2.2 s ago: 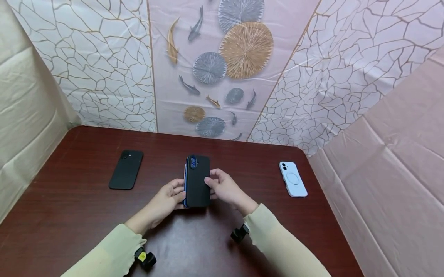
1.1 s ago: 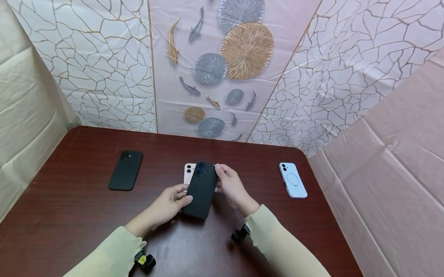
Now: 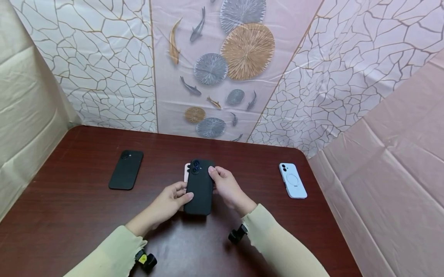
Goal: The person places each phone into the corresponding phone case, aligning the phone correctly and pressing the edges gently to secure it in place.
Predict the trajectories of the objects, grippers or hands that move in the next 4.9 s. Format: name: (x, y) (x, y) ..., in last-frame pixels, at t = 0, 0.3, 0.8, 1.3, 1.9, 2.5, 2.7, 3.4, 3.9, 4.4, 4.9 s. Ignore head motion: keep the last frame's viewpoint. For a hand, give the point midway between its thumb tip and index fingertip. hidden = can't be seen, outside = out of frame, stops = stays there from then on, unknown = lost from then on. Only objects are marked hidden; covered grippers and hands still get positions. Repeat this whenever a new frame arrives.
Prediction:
black phone case with blue phone: (199, 187) (198, 193) (196, 197) (194, 198) (191, 190) (191, 185) (191, 184) (187, 180) (187, 178) (190, 172) (191, 172)
left hand: (199, 189) (193, 180) (190, 177) (189, 177) (185, 172) (192, 179) (192, 179) (188, 176) (189, 176) (193, 184) (193, 184)
right hand: (212, 172) (209, 175) (204, 179) (202, 179) (202, 187) (203, 180) (202, 181) (199, 188) (200, 184) (202, 180) (202, 179)

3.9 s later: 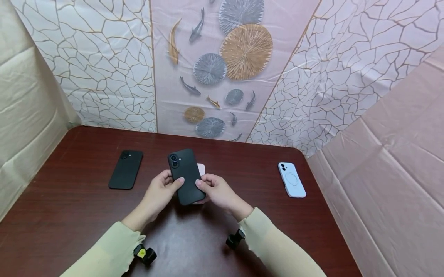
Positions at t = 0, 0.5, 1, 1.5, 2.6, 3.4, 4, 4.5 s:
black phone case with blue phone: (187, 177) (190, 171) (190, 171) (189, 171) (187, 167) (185, 176) (190, 183) (192, 183)

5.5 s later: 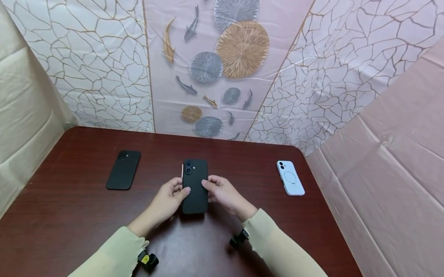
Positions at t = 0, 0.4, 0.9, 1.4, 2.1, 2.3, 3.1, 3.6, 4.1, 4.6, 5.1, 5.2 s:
black phone case with blue phone: (195, 186) (198, 188) (199, 189) (204, 186) (231, 178) (236, 179) (225, 180) stops
left hand: (196, 185) (199, 187) (198, 186) (200, 186) (229, 181) (234, 180) (224, 183) (221, 182) (223, 182) (214, 181) (160, 168) (154, 167)
right hand: (205, 183) (208, 185) (210, 185) (217, 179) (241, 173) (245, 175) (235, 179) (231, 178) (231, 179) (237, 174) (265, 170) (269, 169)

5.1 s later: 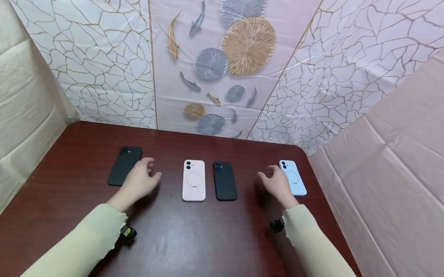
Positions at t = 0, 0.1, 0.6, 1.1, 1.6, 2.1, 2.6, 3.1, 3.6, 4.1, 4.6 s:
black phone: (125, 165) (125, 165) (125, 165) (125, 166) (126, 165) (130, 164) (135, 167) (136, 170) (139, 173) (144, 171) (148, 173)
light blue phone case with ring: (293, 178) (293, 178) (293, 178) (291, 177) (292, 177) (291, 177) (291, 177) (291, 177) (293, 178) (284, 175) (263, 168)
left hand: (163, 165) (156, 164) (129, 164) (129, 171) (129, 170) (132, 169) (136, 171) (139, 173) (142, 173) (148, 168) (149, 168)
right hand: (268, 169) (272, 169) (286, 170) (292, 177) (292, 178) (296, 178) (297, 180) (297, 179) (298, 178) (296, 172) (276, 164)

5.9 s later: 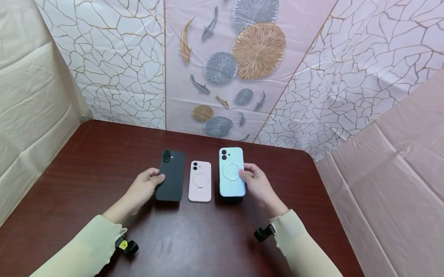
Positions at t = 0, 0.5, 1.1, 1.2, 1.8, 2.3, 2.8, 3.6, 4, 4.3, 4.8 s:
black phone: (170, 175) (181, 180) (184, 182) (184, 182) (181, 185) hidden hidden hidden hidden hidden hidden
light blue phone case with ring: (232, 172) (210, 176) (200, 181) (200, 181) (194, 184) (191, 185) (189, 185) (189, 186) (191, 190) (191, 190) (192, 194)
left hand: (170, 174) (180, 180) (187, 183) (187, 183) (188, 184) (190, 186) (188, 183) (188, 185) (189, 187) (189, 189) (192, 192)
right hand: (244, 168) (222, 171) (212, 175) (211, 176) (207, 179) (207, 181) (206, 182) (206, 180) (207, 179) (206, 179) (210, 171)

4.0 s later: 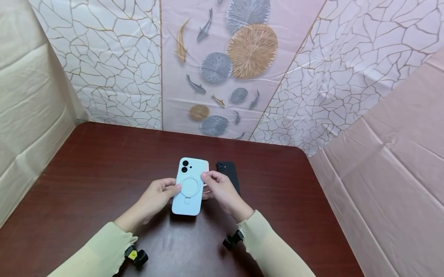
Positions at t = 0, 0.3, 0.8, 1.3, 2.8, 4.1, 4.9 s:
light blue phone case with ring: (190, 187) (190, 187) (191, 191) (192, 192) (189, 201) (186, 202) (189, 198)
left hand: (188, 185) (188, 186) (191, 189) (191, 190) (188, 173) (186, 174) (189, 173)

